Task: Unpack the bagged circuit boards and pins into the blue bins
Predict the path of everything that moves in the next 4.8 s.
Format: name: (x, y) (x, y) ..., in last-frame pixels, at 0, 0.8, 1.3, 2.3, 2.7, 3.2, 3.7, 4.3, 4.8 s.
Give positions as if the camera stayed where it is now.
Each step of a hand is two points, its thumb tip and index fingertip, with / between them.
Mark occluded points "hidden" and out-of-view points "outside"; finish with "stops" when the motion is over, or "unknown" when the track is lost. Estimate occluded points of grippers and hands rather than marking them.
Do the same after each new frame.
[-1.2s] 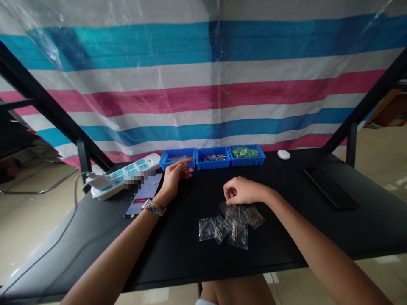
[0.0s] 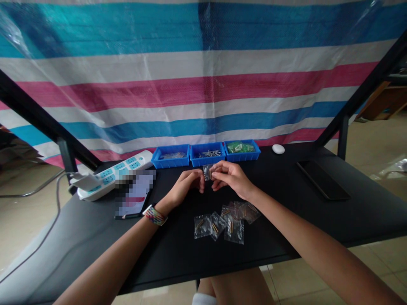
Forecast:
small clear plastic parts bag: (207, 173) (211, 173) (208, 176) (181, 154) (180, 155) hidden hidden hidden hidden
small clear plastic parts bag: (202, 226) (202, 226) (202, 226) (203, 226) (200, 202) (207, 175) (207, 174) (208, 171) (210, 175)
left hand: (203, 171)/(204, 183) (206, 173)/(205, 178) (205, 170)/(204, 186) (182, 160)/(181, 150) (184, 162)/(178, 146) (212, 181)/(209, 181) (200, 167)/(198, 190) (206, 174)/(205, 174) (206, 175)/(209, 176)
right hand: (212, 174)/(212, 172) (216, 169)/(213, 163) (212, 174)/(211, 172) (202, 238)/(194, 225) (198, 207)/(195, 204) (209, 174)/(214, 171) (211, 175)/(213, 175) (217, 171)/(214, 164) (212, 172)/(209, 175)

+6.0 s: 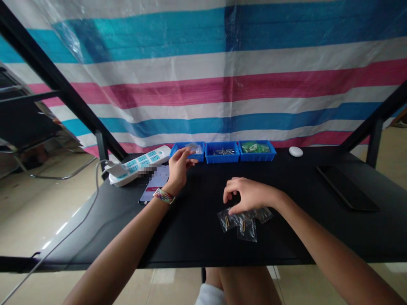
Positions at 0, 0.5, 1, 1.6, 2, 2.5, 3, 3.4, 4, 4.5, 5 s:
small clear plastic parts bag: (227, 220) (214, 190) (221, 170) (222, 171) (219, 174) (222, 170) (224, 168) (223, 165) (213, 157) hidden hidden
small clear plastic parts bag: (264, 214) (264, 214) (264, 214) (264, 214) (264, 214) (264, 214) (264, 214) (264, 214) (264, 214) (264, 218) (250, 180)
left hand: (192, 149)/(191, 150) (210, 159)/(215, 169) (223, 174)/(219, 176) (220, 170)/(217, 178) (217, 164)/(220, 181) (220, 168)/(219, 175) (221, 173)/(227, 169) (217, 163)/(220, 181) (210, 159)/(209, 159) (190, 153)/(193, 146) (213, 160)/(219, 163)
right hand: (230, 213)/(228, 205) (219, 187)/(223, 186) (225, 171)/(227, 168) (224, 171)/(225, 172) (224, 174)/(221, 176) (230, 164)/(226, 162) (229, 166)/(227, 165) (230, 166)/(228, 162) (241, 169)/(237, 169) (274, 227)/(263, 216) (258, 177)/(254, 178)

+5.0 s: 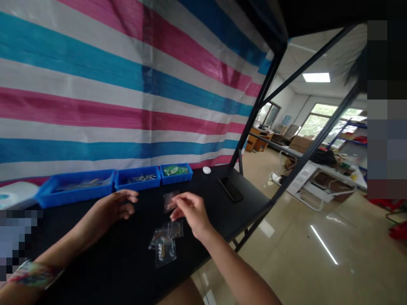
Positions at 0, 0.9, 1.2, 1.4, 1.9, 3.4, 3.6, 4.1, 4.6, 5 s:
small clear plastic parts bag: (170, 202) (137, 192) (139, 195) (140, 199) (143, 198) (138, 191) (144, 194) (141, 189) (124, 189) (103, 179)
left hand: (130, 192)/(138, 194) (143, 200)/(140, 205) (145, 202)/(138, 208) (144, 204)/(136, 209) (144, 209)/(137, 212) (135, 195)/(133, 199) (138, 200)/(143, 196) (135, 191)/(139, 211) (123, 191)/(120, 192) (92, 184)/(101, 184)
right hand: (177, 197)/(176, 200) (143, 195)/(144, 195) (140, 202)/(144, 199) (141, 204)/(143, 199) (141, 210)/(142, 201) (153, 185)/(152, 194) (151, 184)/(146, 204) (148, 194)/(144, 196) (162, 216)/(158, 213) (177, 233)/(179, 228)

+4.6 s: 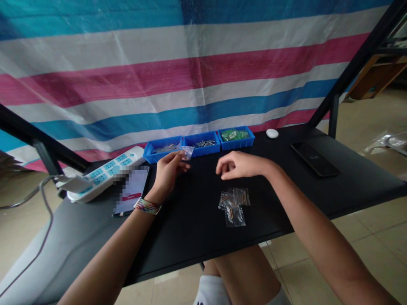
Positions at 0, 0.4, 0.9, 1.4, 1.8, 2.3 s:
small clear plastic parts bag: (186, 152) (169, 144) hidden hidden hidden hidden
small clear plastic parts bag: (241, 197) (242, 198) (221, 184) (206, 164) (203, 160) (204, 164)
left hand: (186, 154)/(185, 155) (163, 148)/(170, 148) (157, 147)/(166, 145) (205, 168)/(203, 169) (201, 162)/(200, 175) (201, 162)/(202, 169)
right hand: (223, 181)/(218, 177) (240, 199)/(240, 193) (221, 185)/(226, 179) (207, 162)/(211, 161) (206, 162)/(210, 161) (209, 163)/(204, 162)

